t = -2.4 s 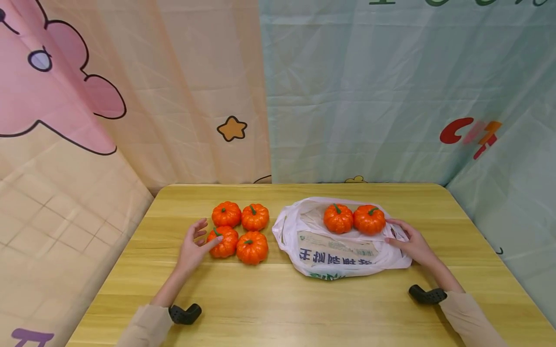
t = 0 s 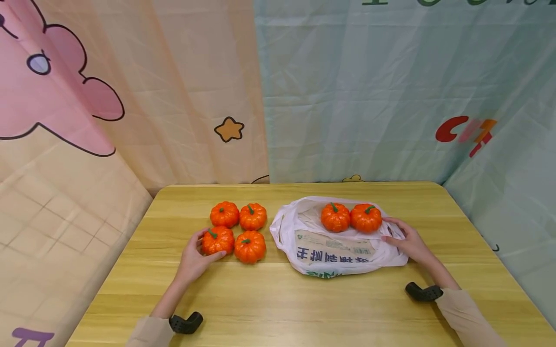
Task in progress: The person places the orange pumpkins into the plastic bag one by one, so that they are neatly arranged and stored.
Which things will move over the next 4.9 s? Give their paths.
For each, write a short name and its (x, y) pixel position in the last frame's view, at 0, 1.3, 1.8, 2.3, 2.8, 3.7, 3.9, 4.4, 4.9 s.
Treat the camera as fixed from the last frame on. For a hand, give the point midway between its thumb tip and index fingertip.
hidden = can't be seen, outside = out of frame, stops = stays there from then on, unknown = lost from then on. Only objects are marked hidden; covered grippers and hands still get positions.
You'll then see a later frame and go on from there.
small orange pumpkin: (219, 242) (232, 230) (250, 224) (275, 222) (294, 220) (308, 215) stops
left hand: (214, 240) (227, 229) (247, 225) (271, 222) (291, 219) (307, 214) stops

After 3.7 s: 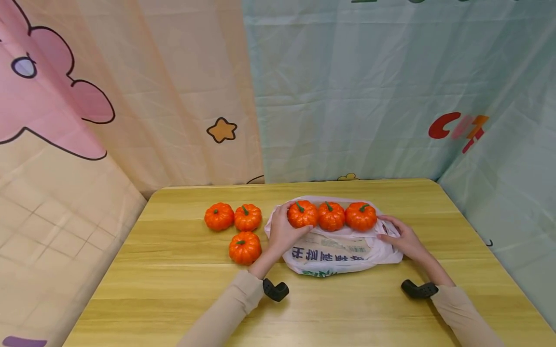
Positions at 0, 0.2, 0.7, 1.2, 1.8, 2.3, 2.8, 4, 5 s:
left hand: (302, 214) (302, 214) (302, 214) (301, 215) (300, 216) (299, 217) (299, 216) (291, 216) (251, 223)

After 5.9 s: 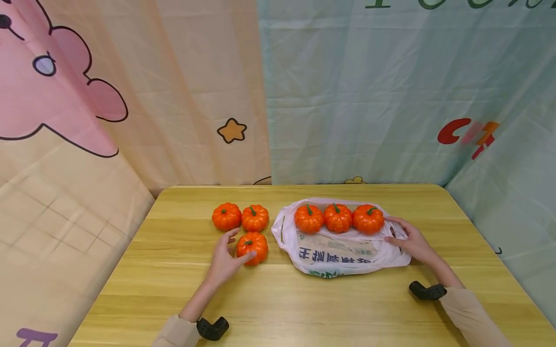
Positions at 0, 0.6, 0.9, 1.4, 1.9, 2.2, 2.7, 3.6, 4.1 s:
small orange pumpkin: (253, 248) (253, 248) (254, 248) (256, 245) (272, 239) (289, 237) (314, 236) (347, 239) (360, 241)
left hand: (244, 242) (249, 247) (250, 247) (253, 245) (269, 239) (287, 236) (312, 235) (347, 238) (362, 240)

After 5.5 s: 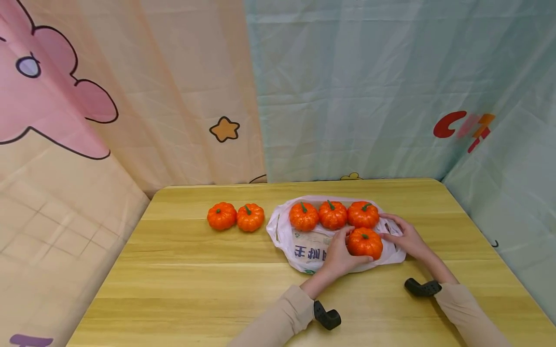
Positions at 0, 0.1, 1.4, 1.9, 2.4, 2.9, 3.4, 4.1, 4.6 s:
left hand: (363, 243) (362, 243) (356, 239) (340, 222) (314, 201) (285, 198) (257, 195) (219, 199) (216, 208)

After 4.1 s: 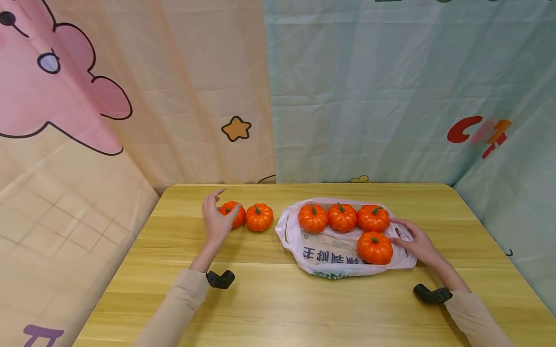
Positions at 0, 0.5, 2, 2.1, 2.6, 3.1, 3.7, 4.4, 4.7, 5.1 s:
small orange pumpkin: (232, 214) (232, 214) (230, 216) (230, 216) (230, 214) (241, 214) (264, 218) (294, 224) (308, 226) (324, 231)
left hand: (230, 198) (225, 207) (226, 214) (225, 215) (225, 213) (237, 212) (261, 218) (292, 223) (305, 225) (322, 230)

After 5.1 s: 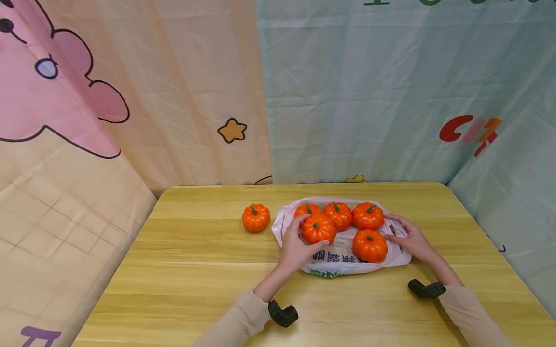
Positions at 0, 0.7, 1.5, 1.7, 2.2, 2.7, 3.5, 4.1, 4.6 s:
small orange pumpkin: (319, 229) (332, 237) (336, 244) stops
left hand: (318, 228) (331, 236) (334, 242) (334, 243) (335, 246) (332, 245) (323, 240) (293, 229) (264, 222)

